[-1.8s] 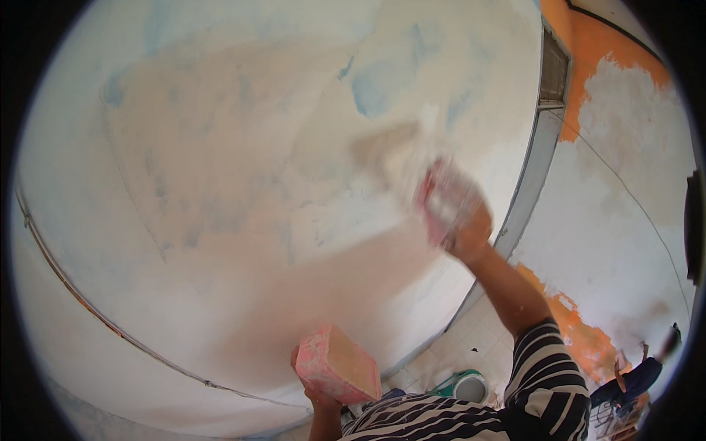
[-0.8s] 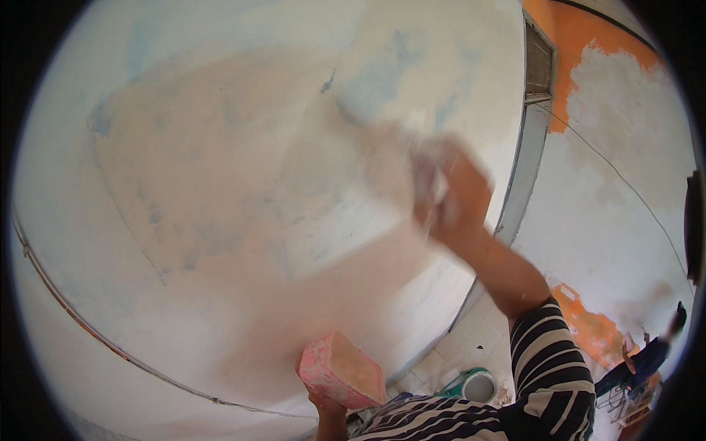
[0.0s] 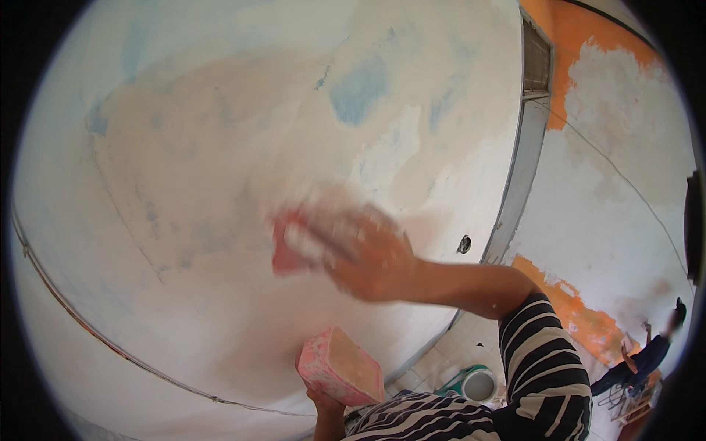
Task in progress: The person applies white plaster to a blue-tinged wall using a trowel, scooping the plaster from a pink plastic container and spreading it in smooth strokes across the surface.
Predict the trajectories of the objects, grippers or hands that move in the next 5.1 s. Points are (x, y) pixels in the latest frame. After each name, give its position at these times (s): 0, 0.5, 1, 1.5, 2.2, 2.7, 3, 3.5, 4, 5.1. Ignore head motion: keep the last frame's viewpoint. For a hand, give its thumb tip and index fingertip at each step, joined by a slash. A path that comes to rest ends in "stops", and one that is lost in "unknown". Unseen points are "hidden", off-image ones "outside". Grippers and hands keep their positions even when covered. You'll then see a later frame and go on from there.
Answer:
pink plastic container: (341, 367) (331, 368) (292, 349) (283, 337) (325, 333) (352, 328) (363, 318) (335, 340) (339, 385) (326, 384)
red plaster trowel: (300, 226) (309, 260) (390, 292) (345, 340) (427, 287) (435, 307) (441, 328) (436, 333) (463, 225) (370, 151)
left hand: (310, 384)/(315, 350) (298, 386)/(303, 357) (260, 379)/(257, 340) (263, 377)/(255, 342) (288, 359)/(289, 311) (305, 358)/(313, 311) (315, 351)/(326, 307) (324, 387)/(313, 361) (311, 422)/(308, 388) (298, 419)/(296, 385)
right hand: (337, 227)/(303, 213) (339, 265)/(314, 246) (414, 285)/(415, 255) (383, 348)/(372, 342) (446, 275)/(442, 260) (445, 291)/(426, 279) (446, 311)/(426, 303) (443, 305)/(419, 298) (489, 262)/(500, 237) (399, 223)/(383, 207)

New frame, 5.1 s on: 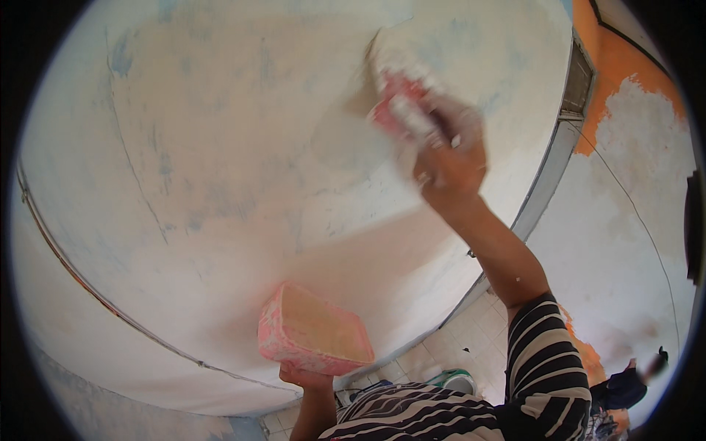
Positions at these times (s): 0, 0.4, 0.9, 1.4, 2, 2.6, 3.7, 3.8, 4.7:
pink plastic container: (314, 329) (311, 329) (312, 330) (311, 331) (311, 330) (310, 333) (309, 327) (313, 322) (345, 316)
red plaster trowel: (399, 83) (409, 85) (352, 197) (346, 234) (423, 84) (329, 270) (399, 256) (406, 262) (439, 202)
left hand: (279, 361)/(285, 325) (275, 361)/(280, 325) (277, 362)/(281, 325) (276, 363)/(278, 326) (279, 362)/(282, 325) (271, 360)/(282, 328) (272, 365)/(276, 333) (274, 364)/(279, 331) (305, 348)/(312, 316)
right hand: (415, 152)/(404, 123) (422, 148)/(418, 124) (380, 205)/(373, 187) (378, 254)/(359, 249) (405, 180)/(387, 158) (365, 288)/(343, 269) (418, 276)/(424, 256) (423, 283)/(429, 268) (458, 220)/(449, 206)

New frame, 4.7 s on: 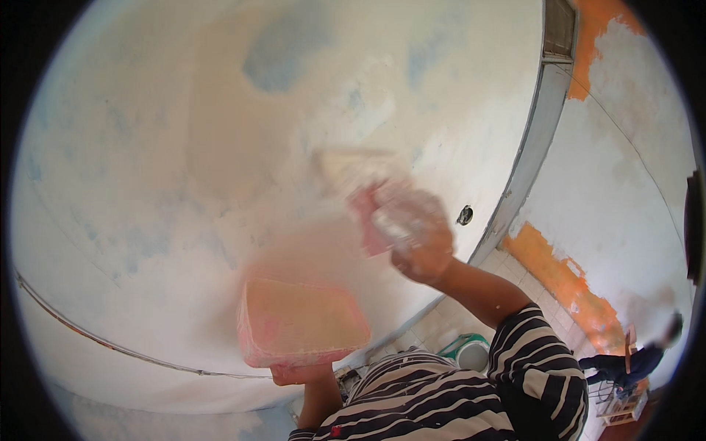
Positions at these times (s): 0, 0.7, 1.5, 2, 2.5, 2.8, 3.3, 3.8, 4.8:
pink plastic container: (302, 323) (307, 319) (315, 320) (308, 320) (291, 339) (284, 343) (289, 337) (281, 335) (295, 329)
red plaster trowel: (370, 193) (346, 211) (356, 181) (329, 228) (246, 168) (315, 76) (263, 110) (350, 158) (361, 103)
left hand: (266, 361)/(268, 328) (271, 350)/(274, 319) (279, 345)/(285, 312) (273, 354)/(277, 319) (268, 367)/(269, 330) (262, 377)/(260, 340) (263, 370)/(262, 331) (260, 371)/(257, 333) (268, 371)/(265, 333)
right hand: (402, 211)/(383, 197) (381, 227)/(358, 211) (403, 210)/(368, 188) (383, 244)/(352, 229) (300, 227)/(268, 198) (326, 219)/(290, 168) (310, 215)/(276, 179) (407, 170)/(397, 135) (407, 125)/(373, 109)

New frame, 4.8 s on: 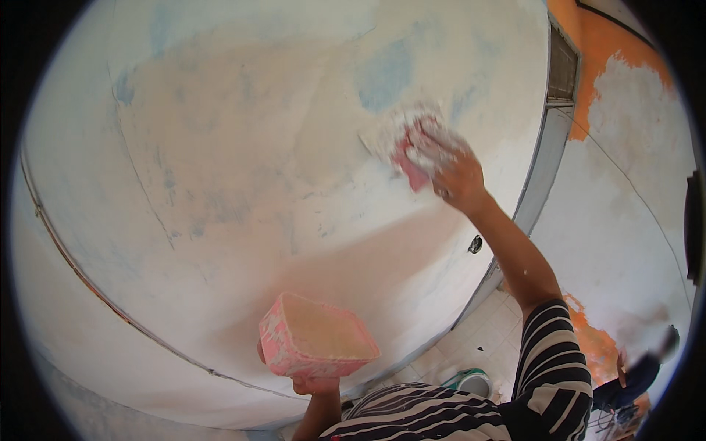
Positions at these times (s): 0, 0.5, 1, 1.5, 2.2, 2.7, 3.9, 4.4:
pink plastic container: (318, 336) (317, 339) (318, 343) (307, 358) (322, 331) (349, 344) (373, 323) (373, 321)
red plaster trowel: (404, 141) (390, 156) (416, 312) (348, 348) (350, 344) (377, 330) (423, 272) (429, 262)
left hand: (286, 374)/(286, 338) (290, 384)/(288, 342) (278, 365)/(284, 322) (282, 366)/(292, 328) (285, 338)/(301, 305) (322, 359)/(330, 327) (334, 331)/(346, 307) (338, 332)/(340, 310)
right hand: (435, 161)/(414, 146) (420, 174)/(401, 160) (438, 302)/(439, 283) (379, 346)/(371, 337) (375, 336)/(363, 325) (393, 319)/(382, 307) (443, 279)/(438, 262) (448, 270)/(443, 251)

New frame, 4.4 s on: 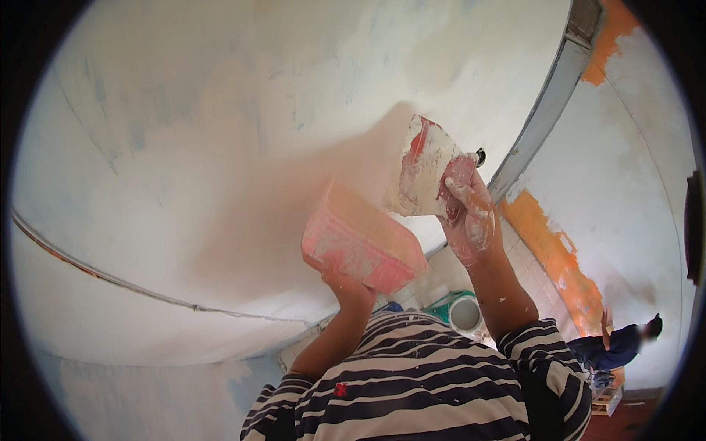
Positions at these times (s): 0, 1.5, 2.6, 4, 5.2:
pink plastic container: (362, 239) (337, 255) (334, 252) (321, 264) (329, 264)
red plaster trowel: (430, 168) outside (403, 1) outside outside
left hand: (320, 254)/(323, 227) (292, 280)/(312, 241) (290, 276)/(304, 237) (270, 302)/(282, 254) (274, 298)/(289, 254)
right hand: (455, 179)/(447, 156) (408, 27)/outside (437, 48)/(409, 4) (442, 75)/(429, 35) (475, 62)/(468, 37)

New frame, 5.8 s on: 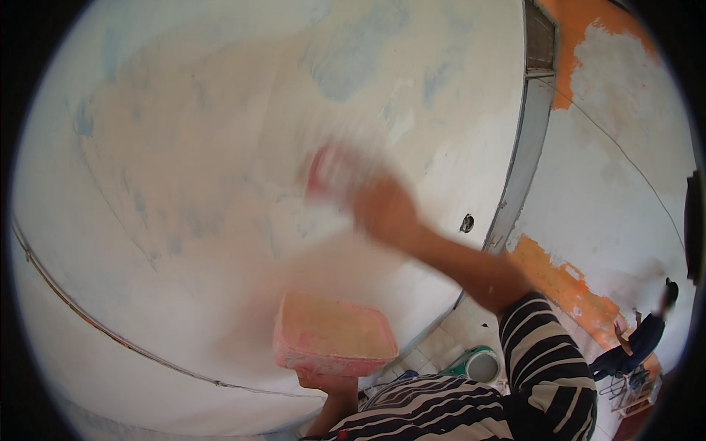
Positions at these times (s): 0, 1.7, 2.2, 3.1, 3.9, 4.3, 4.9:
pink plastic container: (333, 335) (323, 344) (319, 345) (328, 346) (318, 375) (328, 361) (309, 366)
red plaster trowel: (331, 163) (334, 39) (333, 94) (429, 63) (306, 168) (428, 8) (383, 71)
left hand: (292, 366)/(300, 329) (284, 379)/(288, 343) (282, 376)/(286, 340) (286, 376)/(295, 339) (289, 411)/(286, 372) (292, 392)/(297, 359) (279, 399)/(281, 366)
right hand: (363, 189)/(343, 168) (361, 109)/(337, 88) (357, 141)/(324, 117) (425, 107)/(403, 84) (339, 208)/(308, 183) (426, 72)/(415, 41) (379, 143)/(364, 106)

